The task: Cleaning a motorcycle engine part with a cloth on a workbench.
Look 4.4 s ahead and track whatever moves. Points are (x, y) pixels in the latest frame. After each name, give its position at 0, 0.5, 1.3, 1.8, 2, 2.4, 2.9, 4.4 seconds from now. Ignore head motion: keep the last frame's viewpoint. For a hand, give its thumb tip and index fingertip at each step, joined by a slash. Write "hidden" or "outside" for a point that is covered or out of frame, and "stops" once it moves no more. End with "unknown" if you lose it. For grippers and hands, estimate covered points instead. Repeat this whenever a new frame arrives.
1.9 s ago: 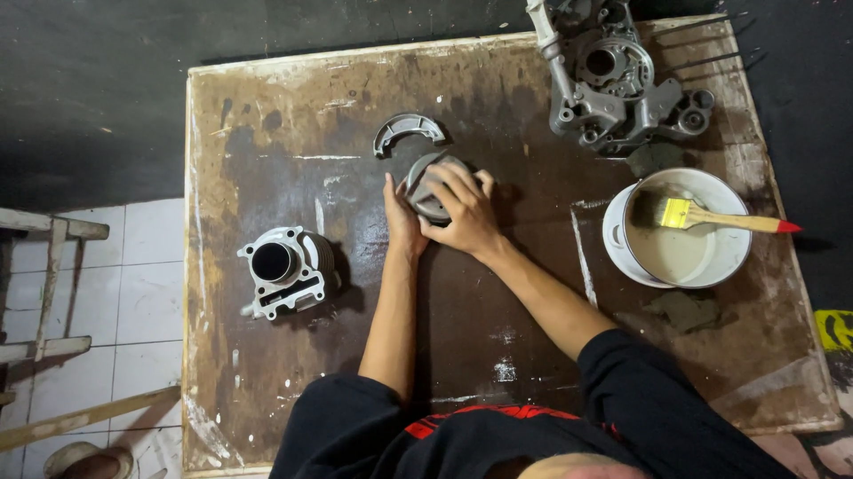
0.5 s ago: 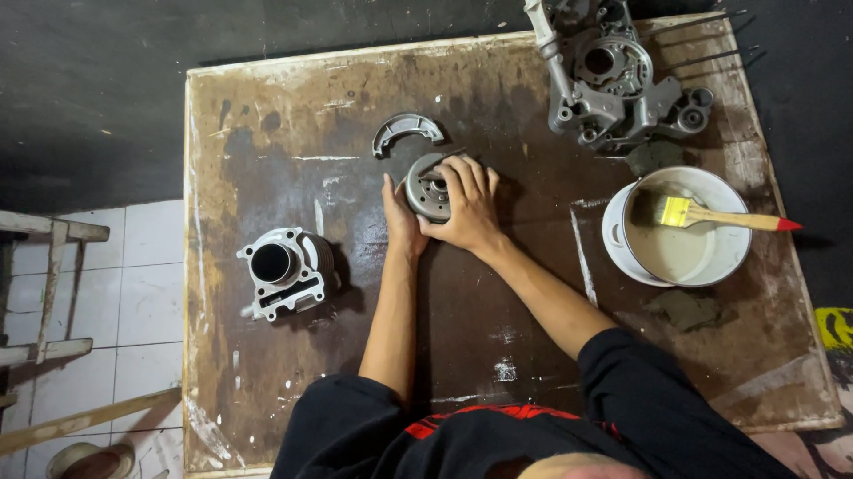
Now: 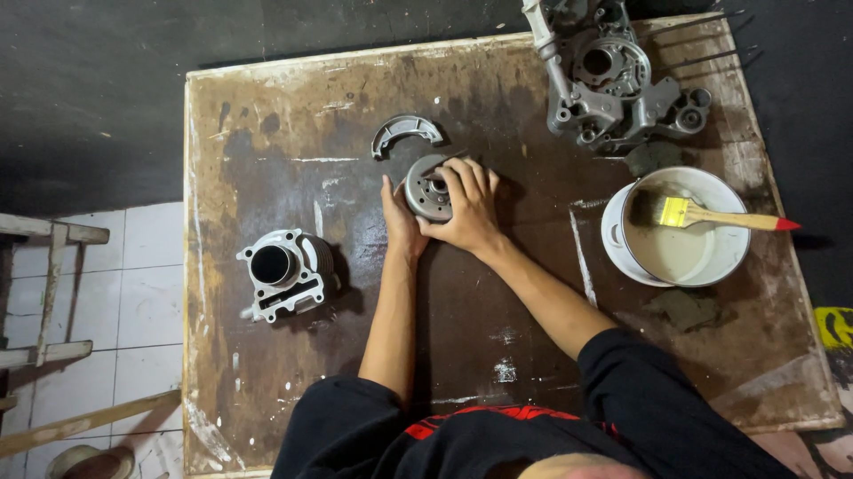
folded gray scrubbing cloth: (445, 161) (447, 158) (446, 158) (466, 158) (440, 168) (443, 168) (473, 163) (473, 162)

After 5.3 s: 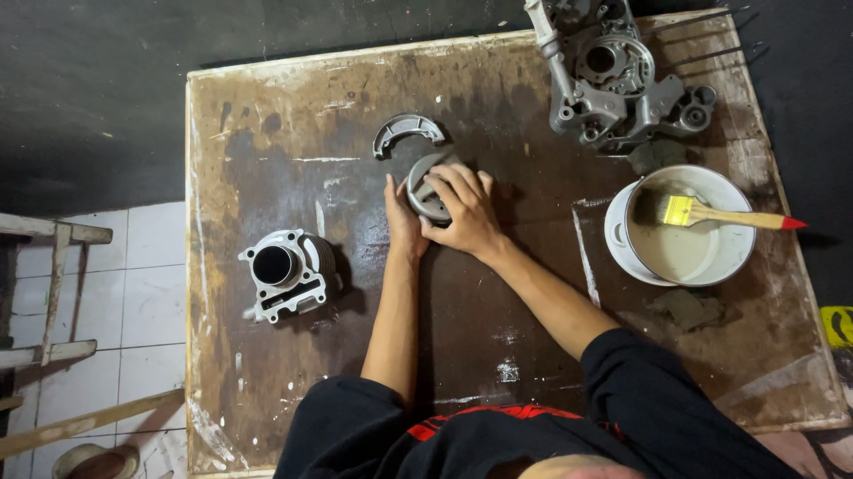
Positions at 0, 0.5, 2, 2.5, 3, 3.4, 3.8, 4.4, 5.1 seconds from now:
folded gray scrubbing cloth: (436, 173) (436, 165) (444, 160) (437, 168) (447, 158) (447, 156) (438, 166) (448, 157) (445, 176)
right hand: (424, 221)/(428, 179) (424, 221)/(427, 180) (424, 212)/(435, 175) (421, 224)/(426, 187) (423, 216)/(436, 173) (424, 216)/(436, 174) (424, 219)/(428, 185) (424, 218)/(437, 171) (441, 202)/(439, 195)

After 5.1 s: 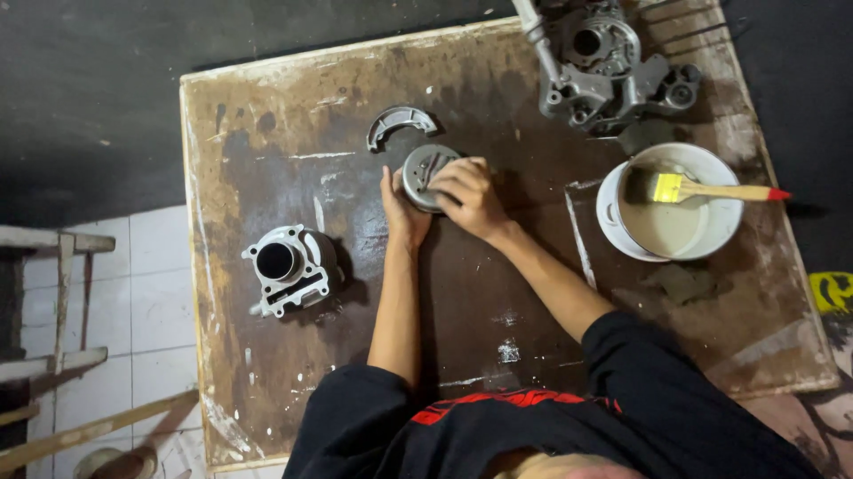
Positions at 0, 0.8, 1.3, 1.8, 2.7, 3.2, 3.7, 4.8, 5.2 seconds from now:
round metal flywheel: (435, 178) (452, 175) (454, 172) (454, 170) (451, 171) (447, 173) (444, 176) stops
folded gray scrubbing cloth: (439, 168) (650, 171) (658, 182) (685, 151) (530, 132) (450, 156) (450, 148) (459, 145) (448, 156)
paintbrush with red-tipped wooden handle: (697, 189) (697, 189) (697, 189) (751, 190) (718, 199) stops
left hand: (382, 168)/(416, 158) (400, 170)/(438, 156) (402, 164)/(437, 152) (402, 163)/(437, 151) (397, 162)/(433, 149) (391, 166)/(423, 156) (386, 169)/(423, 158) stops
right hand: (435, 194)/(433, 187) (659, 192)/(645, 194) (671, 203)/(663, 210) (660, 171)/(662, 163) (542, 149)/(532, 125) (441, 206)/(447, 159) (428, 208)/(430, 165) (423, 210)/(438, 166) (424, 213)/(434, 178)

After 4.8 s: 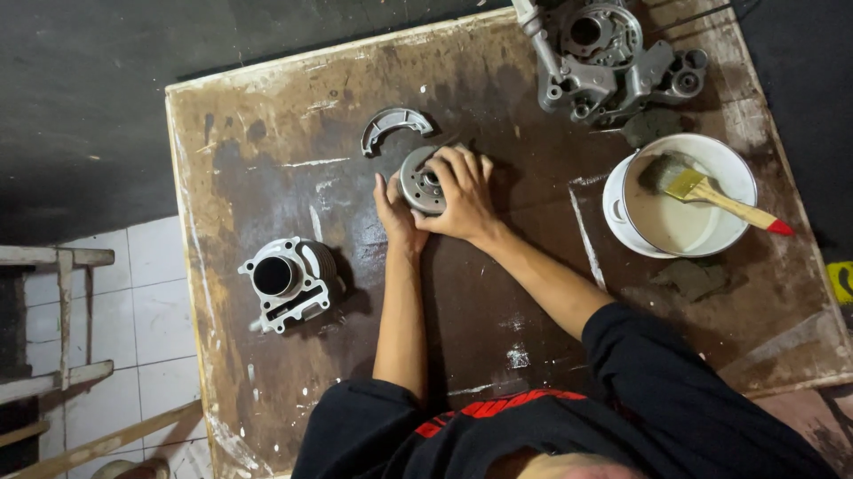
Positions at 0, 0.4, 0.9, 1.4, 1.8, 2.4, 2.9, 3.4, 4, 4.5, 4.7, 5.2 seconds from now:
folded gray scrubbing cloth: (446, 148) (436, 160) (436, 154) (439, 151) (432, 157) (440, 148) (426, 161) (435, 154) (425, 162) (439, 147) (427, 161) (441, 147)
right hand: (415, 215)/(427, 170) (416, 218)/(423, 182) (413, 216)/(419, 180) (415, 213)/(424, 180) (415, 215)/(422, 186) (414, 215)/(421, 180) (416, 216)/(420, 190) (413, 215)/(418, 184) (415, 215)/(420, 195) (412, 214)/(420, 175) (413, 216)/(417, 194) (413, 215)/(422, 174)

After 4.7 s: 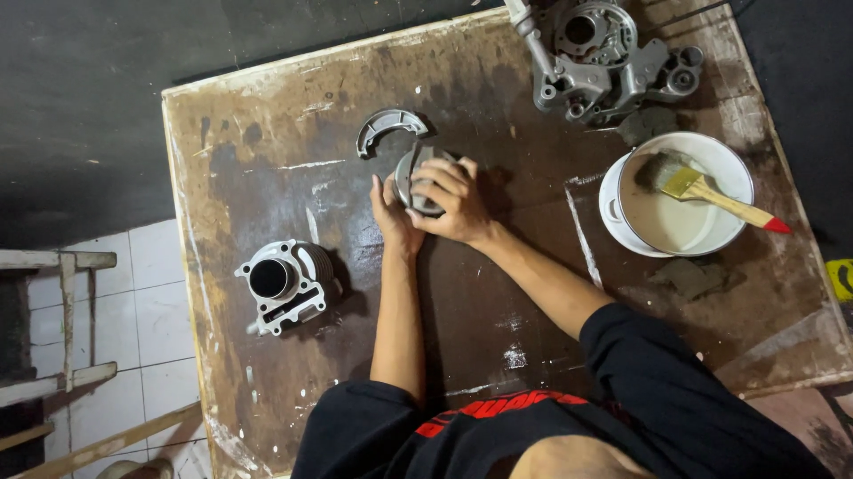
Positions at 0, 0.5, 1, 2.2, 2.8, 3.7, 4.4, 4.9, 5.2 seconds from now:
folded gray scrubbing cloth: (425, 158) (440, 145) (426, 156) (441, 143) (438, 141) (430, 151) (429, 149) (435, 142) (434, 143)
right hand: (411, 214)/(415, 191) (412, 213)/(421, 172) (411, 213)/(418, 189) (412, 211)/(421, 171) (410, 209)/(417, 175) (415, 208)/(422, 181) (415, 210)/(421, 186) (413, 207)/(419, 171) (414, 206)/(419, 178)

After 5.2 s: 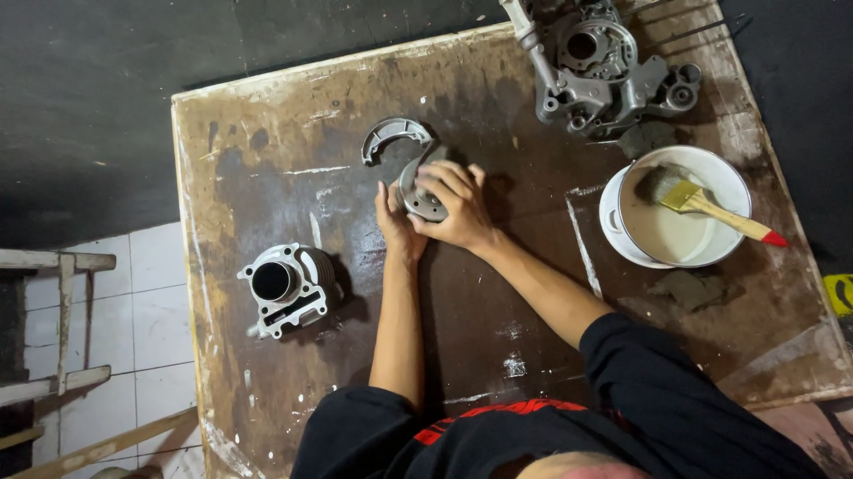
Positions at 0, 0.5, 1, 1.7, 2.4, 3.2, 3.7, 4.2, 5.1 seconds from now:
folded gray scrubbing cloth: (435, 157) (432, 163) (434, 160) (436, 158) (437, 157) (438, 156) (426, 167) (443, 158) (463, 160)

